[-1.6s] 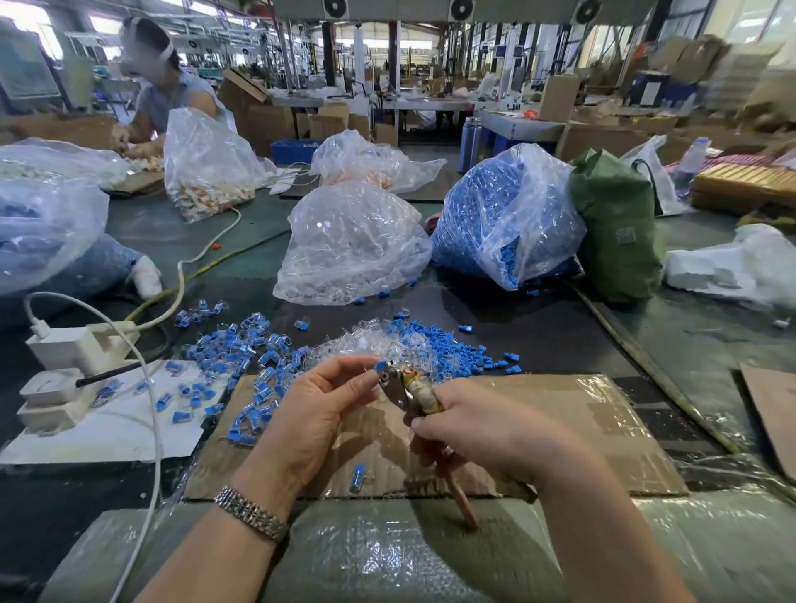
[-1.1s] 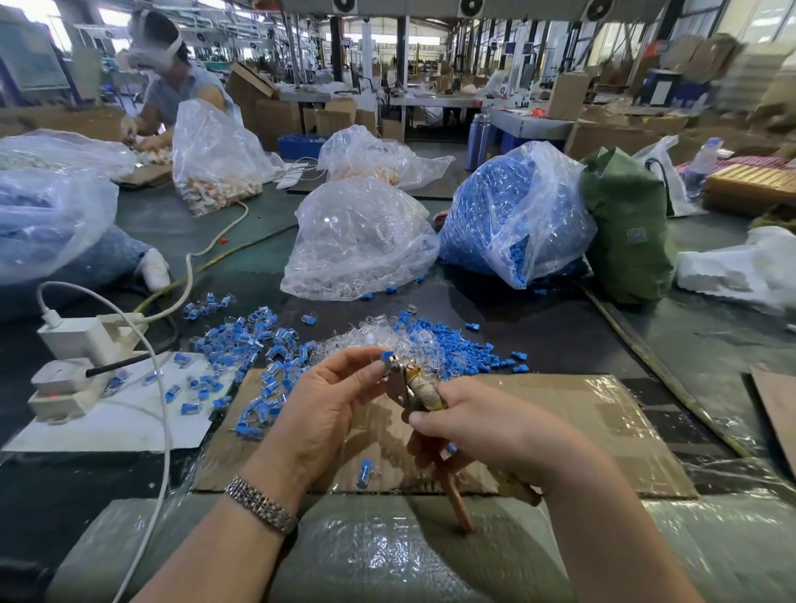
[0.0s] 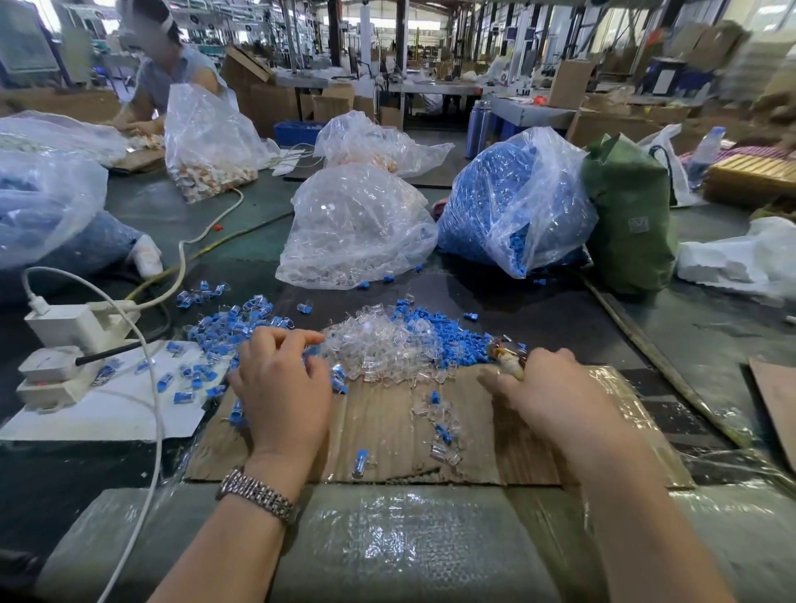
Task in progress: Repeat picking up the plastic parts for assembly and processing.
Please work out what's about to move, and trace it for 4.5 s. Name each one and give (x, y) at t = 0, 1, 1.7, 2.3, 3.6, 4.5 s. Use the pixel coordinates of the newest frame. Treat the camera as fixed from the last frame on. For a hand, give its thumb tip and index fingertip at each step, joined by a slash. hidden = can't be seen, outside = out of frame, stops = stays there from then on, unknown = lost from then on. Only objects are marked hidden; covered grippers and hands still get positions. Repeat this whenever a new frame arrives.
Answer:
red and yellow handled pliers: (512, 366) (543, 410) stops
left hand: (308, 357)/(315, 341) (395, 392)/(398, 377) (401, 396)/(394, 374) (397, 397)/(402, 364) (397, 381)/(404, 358) (401, 381)/(408, 368)
right hand: (496, 372)/(525, 378) (441, 367)/(438, 369) (438, 366)/(430, 374) (446, 392)/(439, 387) (428, 368)/(419, 364) (415, 359)/(407, 365)

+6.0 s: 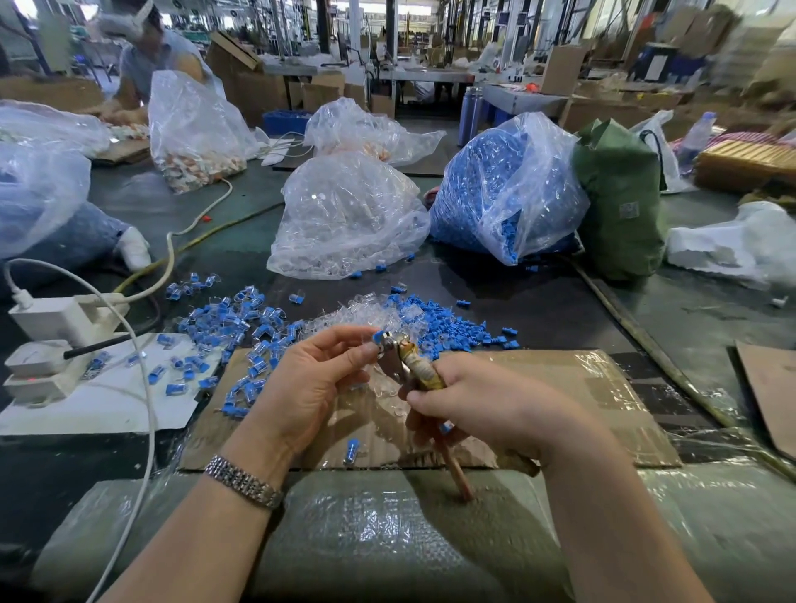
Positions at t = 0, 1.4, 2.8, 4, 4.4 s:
red and yellow handled pliers: (425, 387) (483, 364) (515, 386) stops
small blue plastic part: hidden hidden (404, 335) (382, 353) (383, 351)
left hand: (373, 350)/(377, 332) (379, 384)/(382, 370) (370, 354)/(378, 344) (376, 367)/(385, 350) (375, 364)/(384, 344)
right hand: (408, 397)/(417, 421) (471, 351)/(484, 336) (411, 341)/(409, 334) (392, 350)/(388, 349) (433, 333)/(435, 322)

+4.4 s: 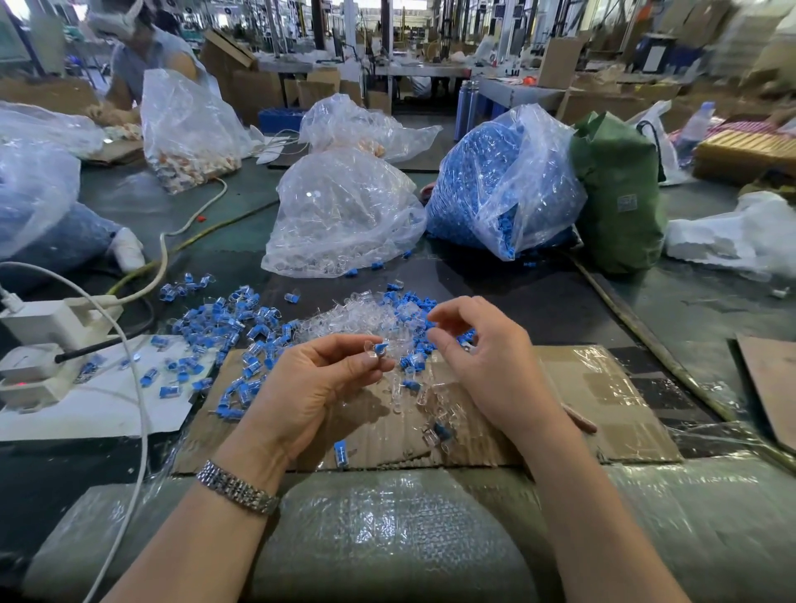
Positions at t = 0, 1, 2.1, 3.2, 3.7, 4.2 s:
red and yellow handled pliers: (570, 415) (422, 380) (471, 345) (522, 378) stops
small blue plastic part: (379, 349) (370, 335) hidden hidden hidden hidden
small clear plastic part: hidden hidden hidden hidden (383, 372) (383, 354)
left hand: (371, 363)/(380, 343) (365, 352)/(369, 333) (328, 335)/(328, 323) (400, 389)/(392, 384) (388, 377)/(388, 373) (382, 370)/(382, 353)
right hand: (430, 331)/(432, 319) (409, 391)/(425, 403) (435, 343)/(465, 367) (443, 370)/(425, 369) (416, 363)/(414, 370) (403, 355)/(401, 349)

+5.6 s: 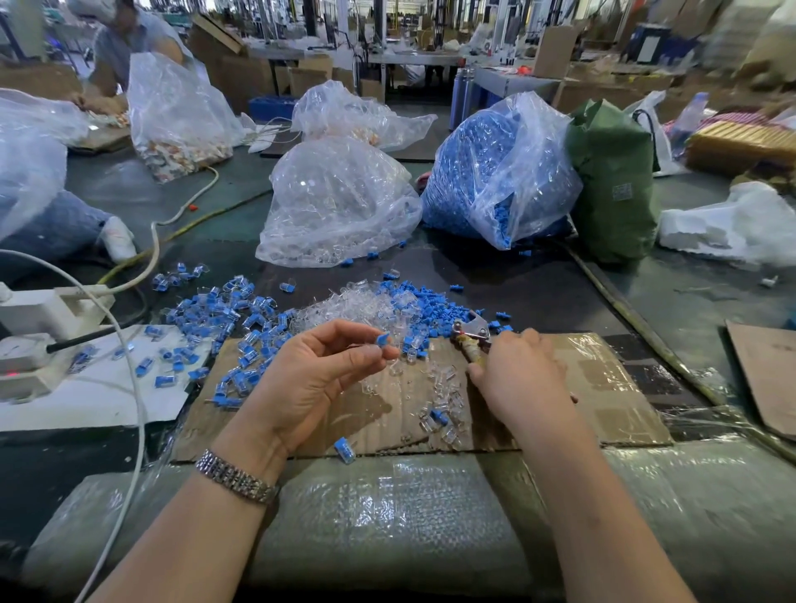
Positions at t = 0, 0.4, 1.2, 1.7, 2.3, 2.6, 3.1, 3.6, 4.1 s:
red and yellow handled pliers: (480, 357) (470, 339) (416, 377) (444, 345) (478, 344) (536, 375) stops
small blue plastic part: (383, 339) (371, 327) (372, 333) hidden hidden hidden hidden hidden hidden
left hand: (373, 356)/(379, 336) (373, 340)/(366, 322) (370, 348)/(369, 333) (340, 331)/(341, 314) (380, 382)/(375, 391) (382, 369)/(380, 370) (373, 352)/(374, 340) (372, 351)/(377, 331) (379, 355)/(386, 334)
right hand: (470, 363)/(501, 350) (453, 350)/(470, 368) (384, 376)/(409, 406) (412, 349)/(445, 377) (459, 333)/(475, 319) (431, 339)/(424, 344) (430, 317)/(430, 323) (395, 334)/(388, 335) (389, 332)/(379, 336)

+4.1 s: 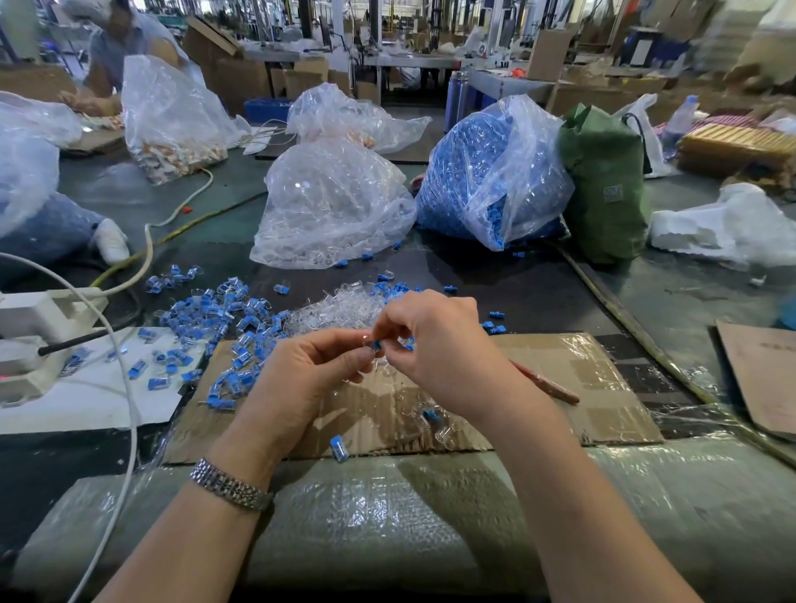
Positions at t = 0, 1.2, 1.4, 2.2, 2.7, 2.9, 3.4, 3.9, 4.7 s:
red and yellow handled pliers: (522, 372) (411, 373) (401, 373) (424, 345) (487, 348) (521, 369) stops
small blue plastic part: (374, 346) (357, 323) (359, 325) hidden hidden hidden hidden hidden hidden
small blue plastic part: hidden hidden hidden hidden hidden hidden hidden (404, 349) (378, 348)
left hand: (371, 355)/(377, 334) (351, 340)/(358, 322) (354, 341)/(361, 323) (326, 327)/(328, 314) (364, 360)/(343, 366) (328, 364)/(318, 367) (398, 381)/(396, 363) (372, 363)/(374, 356) (372, 359)/(384, 347)
right hand: (381, 332)/(370, 336) (396, 384)/(405, 401) (383, 384)/(395, 401) (397, 346)/(430, 379) (458, 338)/(488, 322) (429, 339)/(422, 339) (422, 333)/(427, 340) (404, 340)/(405, 341) (390, 345)/(381, 334)

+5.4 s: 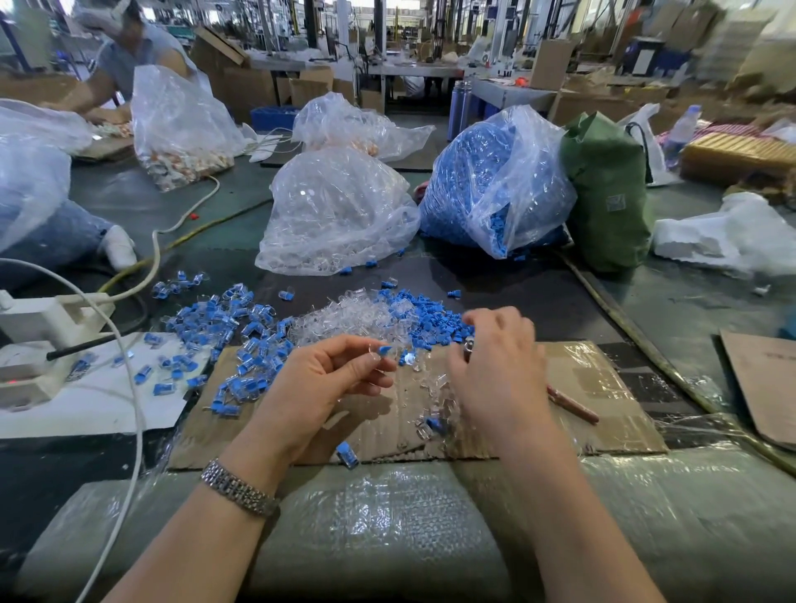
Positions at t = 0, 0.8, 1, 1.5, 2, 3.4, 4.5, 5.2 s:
red and yellow handled pliers: (504, 370) (413, 377) (405, 375) (402, 383) (478, 347) (509, 369) stops
small blue plastic part: (384, 351) (366, 330) (366, 332) (366, 343) hidden hidden hidden hidden
small blue plastic part: hidden hidden hidden hidden hidden hidden (384, 336) (377, 351)
left hand: (373, 361)/(385, 350) (359, 344)/(371, 329) (361, 344)/(371, 329) (363, 353)/(373, 338) (303, 350)/(303, 342) (383, 370)/(393, 354) (359, 335)/(367, 339) (370, 358)/(384, 347)
right hand: (450, 340)/(463, 317) (412, 393)/(413, 407) (397, 388)/(403, 405) (364, 370)/(393, 411) (447, 352)/(487, 349) (420, 354)/(421, 347) (393, 335)/(395, 335) (382, 349)/(382, 348)

